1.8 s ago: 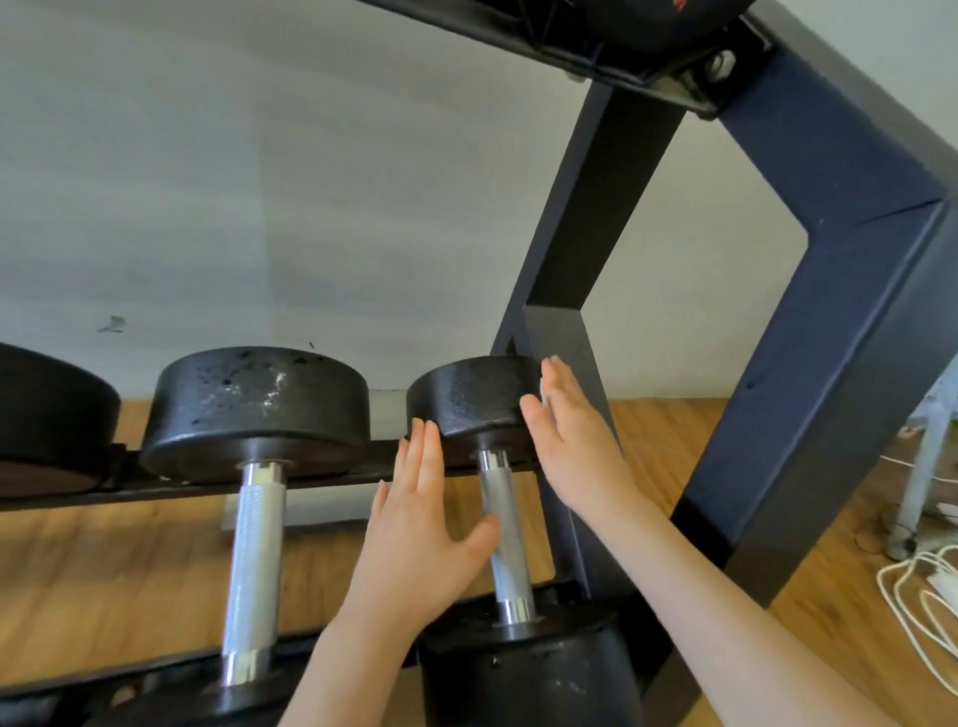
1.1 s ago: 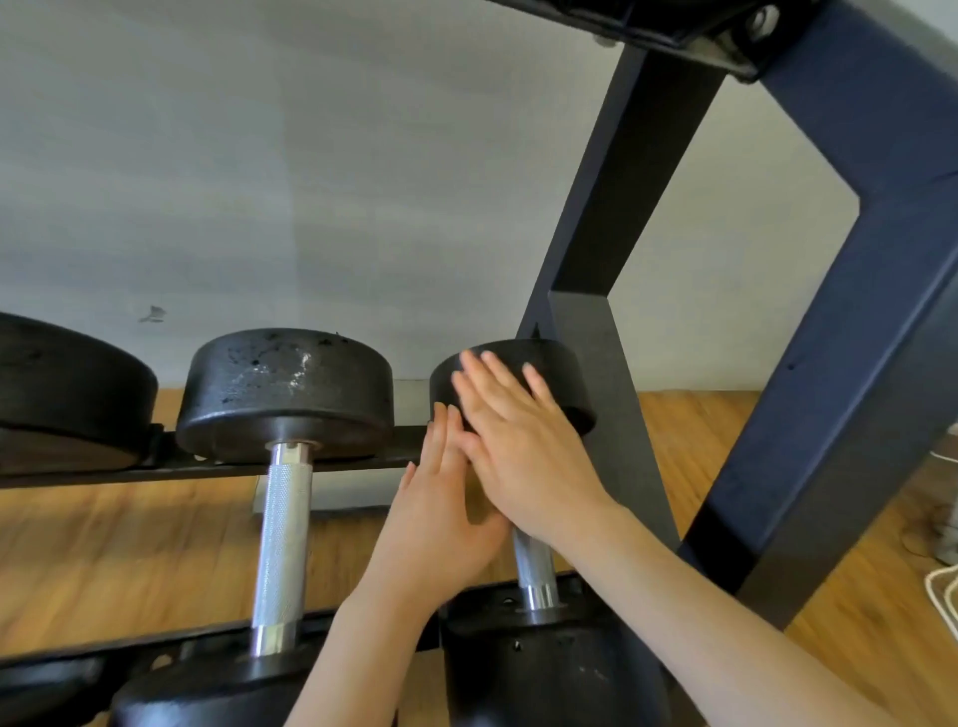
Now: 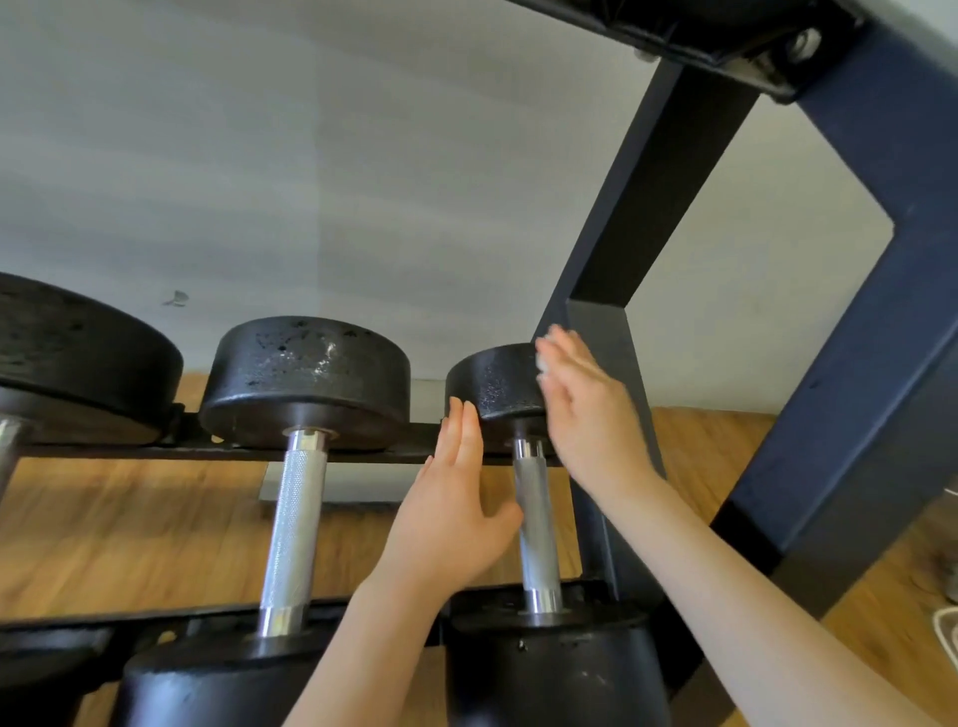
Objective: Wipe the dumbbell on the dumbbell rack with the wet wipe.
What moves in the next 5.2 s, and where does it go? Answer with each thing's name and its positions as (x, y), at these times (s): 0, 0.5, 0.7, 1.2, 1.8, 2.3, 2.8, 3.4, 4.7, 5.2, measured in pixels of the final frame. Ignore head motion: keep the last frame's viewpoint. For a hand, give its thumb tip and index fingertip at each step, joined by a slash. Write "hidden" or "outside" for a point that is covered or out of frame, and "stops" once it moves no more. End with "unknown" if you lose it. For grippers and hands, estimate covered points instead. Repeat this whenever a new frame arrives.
white wet wipe: (540, 363) (604, 470) (642, 606) (639, 634) (590, 647) (549, 658) (587, 641) (588, 666) hidden (517, 526)
left hand: (515, 494)/(463, 388) (567, 584)/(513, 483) outside/(493, 608) outside/(482, 639) outside/(488, 630) outside/(487, 637) outside/(475, 618) outside/(478, 619) outside/(476, 594) (578, 719)/(477, 582)
right hand: (540, 367)/(531, 325) (613, 492)/(597, 443) (646, 650)/(631, 578) (609, 716)/(621, 615) outside/(493, 640) outside/(542, 650) outside/(580, 641) outside/(574, 656) (524, 518)/(492, 499) (607, 550)/(515, 529)

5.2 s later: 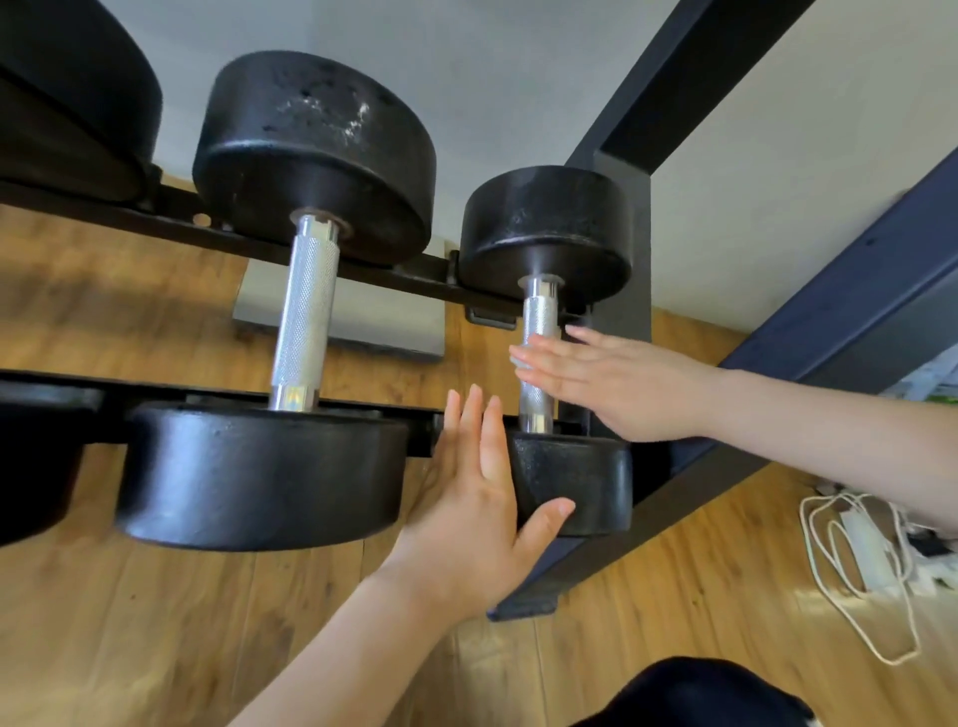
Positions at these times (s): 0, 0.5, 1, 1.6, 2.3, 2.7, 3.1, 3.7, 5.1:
white wet wipe: (518, 361) (529, 292) (530, 307) (530, 325) hidden hidden hidden hidden (570, 337)
right hand: (597, 393)/(518, 362) (602, 344)/(528, 302) (579, 396)/(502, 369) (590, 378)/(529, 322) (510, 375)/(497, 362) (517, 397)/(504, 392) (490, 383)/(517, 395) (538, 408)/(507, 374) (573, 314)/(562, 296)

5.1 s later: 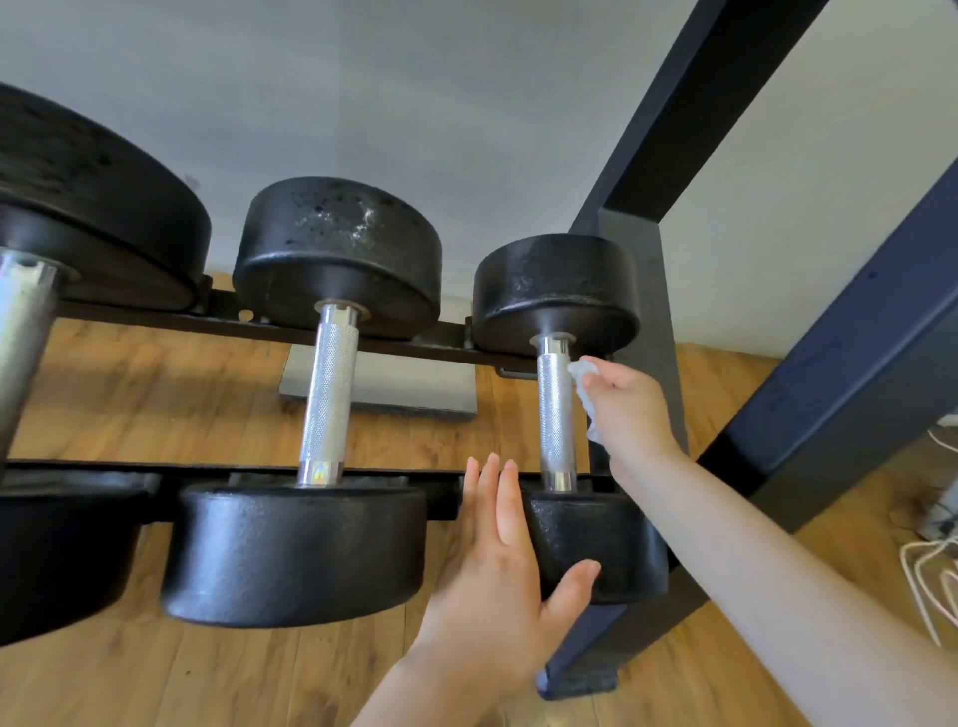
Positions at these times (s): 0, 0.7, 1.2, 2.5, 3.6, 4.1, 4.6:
white wet wipe: (585, 390) (579, 437) (578, 421) (578, 409) (583, 424) (598, 421) (538, 342)
left hand: (591, 550)/(504, 443) (585, 531)/(507, 445) (587, 533)/(508, 445) (586, 537)/(513, 447) (588, 537)/(515, 448) (588, 535)/(510, 447) (586, 531)/(521, 454)
right hand: (585, 367)/(573, 350) (544, 389)/(533, 388) (535, 376)/(538, 360) (529, 383)/(538, 361) (528, 425)/(536, 392) (592, 409)/(566, 391) (581, 394)/(540, 344)

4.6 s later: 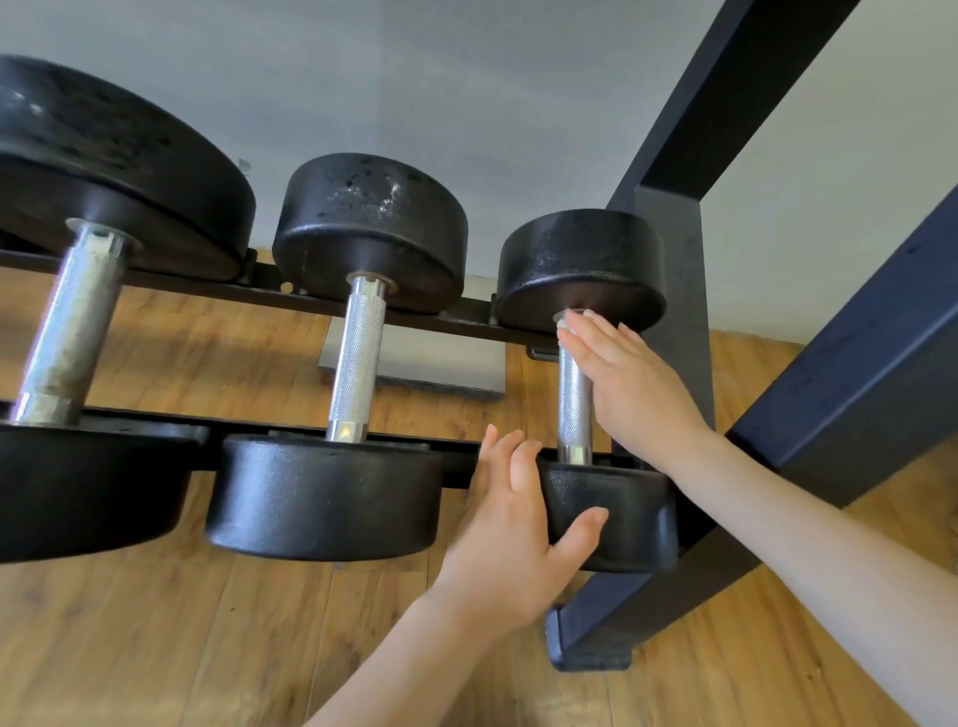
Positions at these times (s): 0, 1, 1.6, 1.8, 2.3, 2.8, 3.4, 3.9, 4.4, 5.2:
white wet wipe: (561, 319) (601, 380) (576, 374) (570, 401) (585, 390) (577, 403) (558, 358) (490, 332) (424, 246) hidden
left hand: (595, 501)/(537, 427) (596, 503)/(531, 424) (593, 499)/(530, 426) (595, 500)/(531, 427) (596, 504)/(530, 428) (598, 504)/(533, 427) (604, 510)/(529, 422) (484, 434)/(415, 361) (364, 424)/(270, 306) (324, 384)/(295, 299)
right hand: (602, 372)/(562, 321) (573, 383)/(570, 319) (590, 426)/(527, 421) (592, 420)/(522, 395) (615, 441)/(565, 456) (582, 462)/(536, 479) (591, 373)/(551, 334) (522, 342)/(490, 314) (462, 261)/(431, 218) (357, 198)/(381, 176)

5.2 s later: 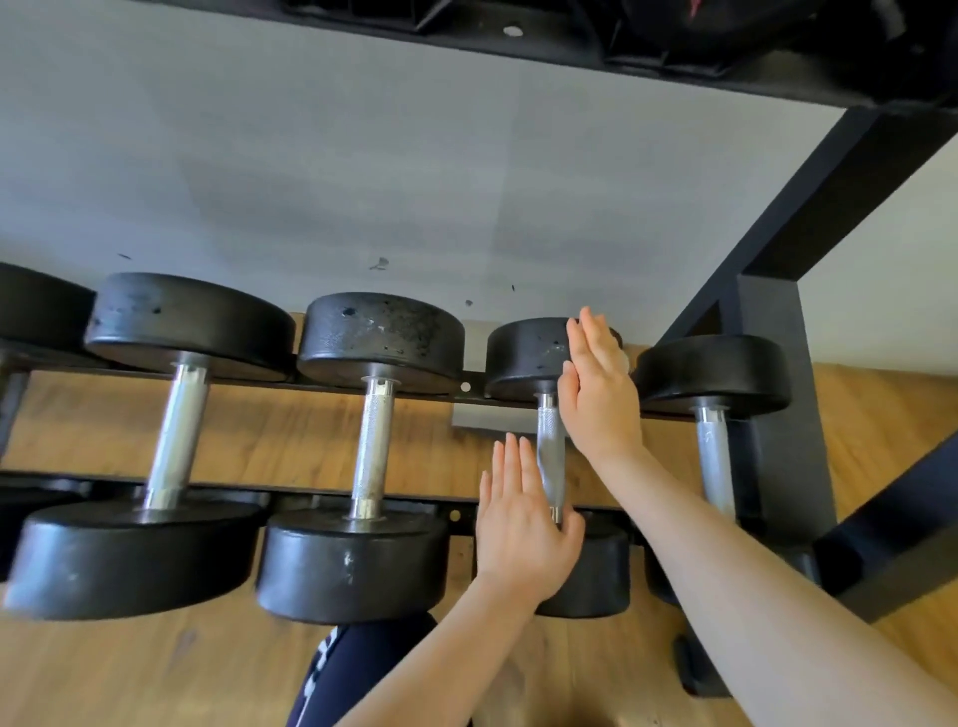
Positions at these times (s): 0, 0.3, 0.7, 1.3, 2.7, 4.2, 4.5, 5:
white wet wipe: hidden hidden hidden hidden (626, 350) (546, 330) (564, 346) (580, 349)
left hand: (572, 500)/(518, 425) (574, 490)/(524, 427) (523, 416)/(490, 362) (515, 405)/(511, 335) (432, 372)/(427, 334) (436, 367)/(438, 326) (434, 367)/(434, 328) (432, 372)/(428, 337)
right hand: (567, 358)/(568, 327) (564, 364)/(574, 319) (563, 363)/(584, 317) (510, 382)/(509, 339) (610, 358)/(613, 338) (522, 357)/(550, 314) (545, 375)/(554, 329) (569, 373)/(570, 334)

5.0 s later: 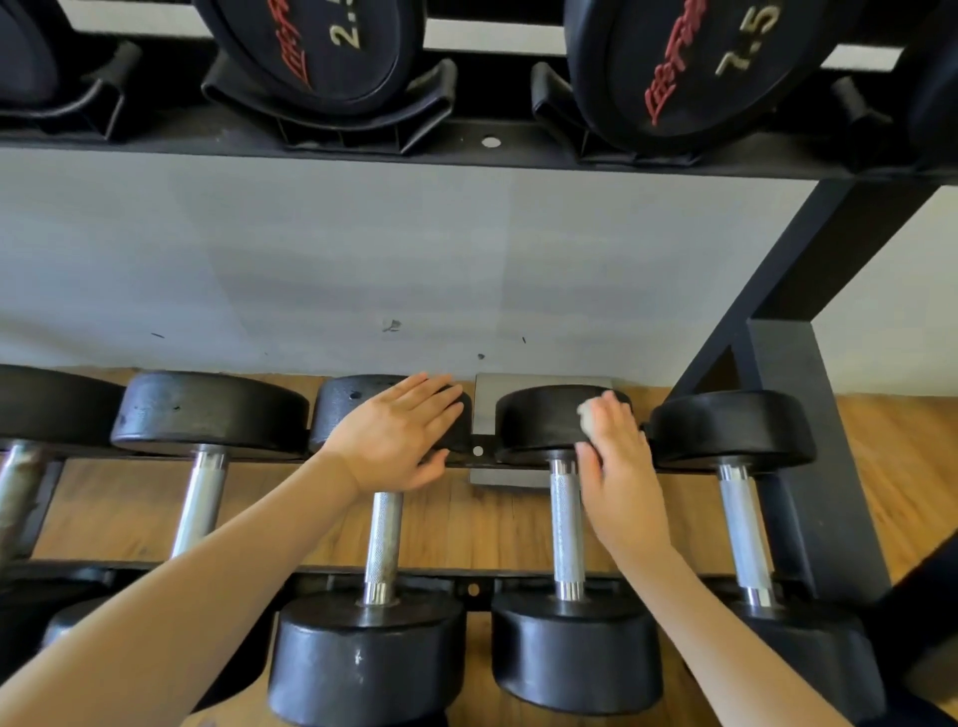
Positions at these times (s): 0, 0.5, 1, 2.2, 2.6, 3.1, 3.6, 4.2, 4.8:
white wet wipe: (587, 417) (583, 446) hidden (613, 653) (579, 655) (569, 645) (594, 659) (603, 666) (594, 669)
left hand: (440, 449)/(436, 410) (484, 478)/(493, 416) outside/(531, 614) outside/(537, 609) outside/(537, 607) outside/(536, 608) outside/(535, 609) (470, 725)/(465, 629) (472, 717)/(468, 615)
right hand: (577, 442)/(575, 401) (598, 465)/(579, 424) (535, 692)/(528, 638) (601, 699)/(614, 625) (579, 711)/(578, 633) (573, 705)/(573, 622) (598, 707)/(596, 635) (596, 718)/(607, 639) (596, 720)/(596, 639)

